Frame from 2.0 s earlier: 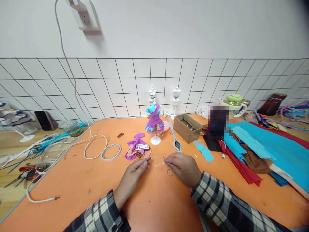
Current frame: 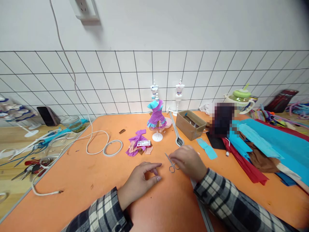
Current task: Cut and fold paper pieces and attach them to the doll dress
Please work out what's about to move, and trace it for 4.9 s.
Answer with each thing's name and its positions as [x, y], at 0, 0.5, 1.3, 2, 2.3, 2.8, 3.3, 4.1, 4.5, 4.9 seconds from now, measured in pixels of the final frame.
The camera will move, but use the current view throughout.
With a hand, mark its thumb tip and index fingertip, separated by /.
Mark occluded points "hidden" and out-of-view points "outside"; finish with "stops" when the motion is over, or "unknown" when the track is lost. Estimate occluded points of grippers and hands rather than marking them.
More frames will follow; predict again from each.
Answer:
left hand: [160, 177]/[162, 166] [160, 177]/[163, 176] [160, 177]/[163, 177] [153, 167]/[155, 166] [154, 169]/[157, 169] [155, 169]/[157, 169] [155, 170]/[158, 170] [158, 171]/[162, 169] [188, 169]/[183, 160] [189, 171]/[183, 161]
right hand: [172, 158]/[170, 158] [184, 152]/[184, 154] [187, 151]/[182, 153] [188, 151]/[184, 154] [186, 152]/[182, 154] [186, 156]/[183, 151] [187, 150]/[180, 148] [187, 153]/[181, 151] [189, 154]/[180, 150] [190, 151]/[181, 148]

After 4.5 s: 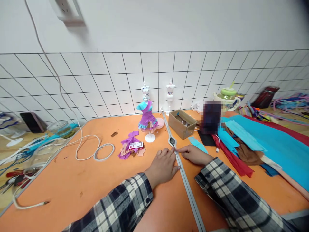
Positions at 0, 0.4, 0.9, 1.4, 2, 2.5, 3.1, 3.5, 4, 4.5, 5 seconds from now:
pale pink paper piece: [141, 152] [141, 152] [141, 152] [141, 152] [141, 152] [141, 152] [141, 152] [141, 152] [141, 152] [139, 154] [135, 156]
left hand: [181, 169]/[176, 160] [181, 171]/[176, 161] [180, 171]/[175, 162] [181, 173]/[176, 165] [182, 174]/[177, 164] [182, 176]/[177, 164] [179, 173]/[179, 161] [179, 174]/[179, 159] [178, 174]/[177, 166] [154, 161]/[155, 160] [133, 156]/[136, 147]
right hand: [182, 154]/[174, 150] [182, 150]/[175, 148] [186, 148]/[180, 145] [183, 150]/[176, 150] [183, 150]/[177, 150] [184, 146]/[179, 141] [183, 151]/[177, 153] [181, 147]/[179, 145] [177, 150]/[180, 150] [181, 145]/[180, 147] [142, 163]/[138, 153]

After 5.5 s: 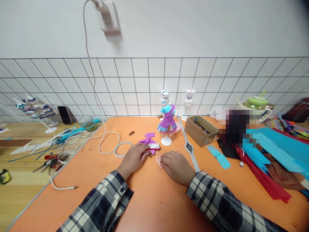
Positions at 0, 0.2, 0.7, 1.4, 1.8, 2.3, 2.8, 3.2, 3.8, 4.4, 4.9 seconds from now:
small silver scissors: hidden hidden hidden [184, 169] [171, 161] [164, 154] stops
pale pink paper piece: [159, 160] [173, 181] [173, 181] [173, 181] [173, 181] [173, 181] [173, 181] [180, 177] [186, 176] [183, 172] [182, 173]
brown paper piece: hidden [152, 155] [158, 168] [165, 165] [172, 174] [168, 161] stops
left hand: [149, 152]/[151, 148] [145, 149]/[149, 147] [147, 151]/[150, 145] [162, 171]/[163, 174] [168, 180]/[171, 184] [163, 172]/[166, 173] [163, 170]/[166, 173] [162, 169]/[163, 172] [165, 170]/[166, 170] [171, 179]/[171, 181] [170, 179]/[169, 178]
right hand: [162, 164]/[162, 164] [157, 163]/[156, 164] [160, 174]/[158, 172] [185, 173]/[188, 168] [177, 158]/[172, 157] [166, 155]/[164, 152] [167, 158]/[167, 159] [168, 167]/[166, 156] [177, 175]/[171, 164] [173, 177]/[172, 179] [173, 175]/[174, 180]

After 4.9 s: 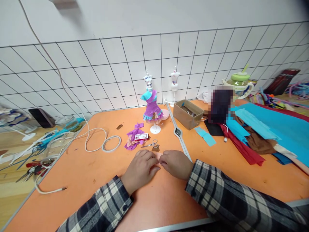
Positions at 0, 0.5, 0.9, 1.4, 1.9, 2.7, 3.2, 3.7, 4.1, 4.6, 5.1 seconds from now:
pale pink paper piece: [159, 159] [159, 158] [160, 160] [159, 160] [159, 160] [159, 160] [159, 160] [161, 162] [162, 165] [162, 170] [163, 171]
brown paper piece: [156, 148] [156, 148] [156, 148] [156, 148] [156, 148] [156, 148] [156, 148] [156, 149] [159, 159] [159, 161] [160, 158]
right hand: [162, 161]/[163, 165] [162, 161]/[162, 164] [162, 160]/[161, 161] [162, 160]/[163, 162] [163, 159]/[163, 162] [162, 159]/[162, 161] [163, 159]/[163, 161] [163, 158]/[157, 154] [164, 156]/[158, 157] [164, 158]/[164, 158] [165, 157]/[164, 158]

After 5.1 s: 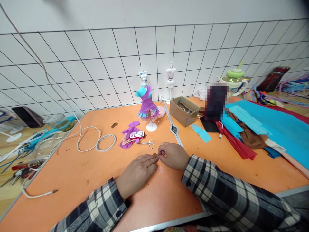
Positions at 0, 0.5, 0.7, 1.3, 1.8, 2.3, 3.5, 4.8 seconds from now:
pale pink paper piece: [159, 169] [160, 168] [160, 168] [160, 169] [160, 168] [160, 165] [157, 163] [158, 162]
brown paper piece: [155, 156] [157, 156] [158, 155] [158, 156] [156, 156] [157, 150] [153, 152] [154, 154]
left hand: [155, 169]/[159, 166] [154, 168]/[158, 169] [156, 168]/[158, 169] [155, 168]/[158, 169] [156, 168]/[159, 168] [157, 165]/[158, 166] [154, 163]/[155, 164] [155, 161]/[156, 164]

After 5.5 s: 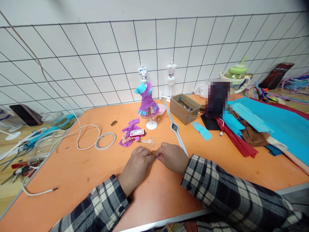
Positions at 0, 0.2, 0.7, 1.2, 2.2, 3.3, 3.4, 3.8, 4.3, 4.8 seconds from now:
pale pink paper piece: [157, 159] [157, 159] [156, 158] [156, 158] [156, 158] [156, 159] [156, 158] [152, 151] [150, 149] [149, 146]
left hand: [155, 159]/[156, 161] [155, 159]/[156, 161] [154, 158]/[156, 159] [153, 159]/[156, 160] [154, 158]/[155, 160] [154, 159]/[155, 161] [152, 158]/[154, 159] [147, 152]/[149, 155] [147, 152]/[147, 155] [146, 149]/[146, 151]
right hand: [158, 157]/[158, 158] [157, 158]/[157, 157] [157, 157]/[158, 158] [157, 158]/[157, 155] [157, 157]/[159, 158] [158, 158]/[159, 160] [159, 155]/[159, 156] [187, 137]/[185, 138] [180, 136]/[178, 139] [173, 135]/[171, 137]

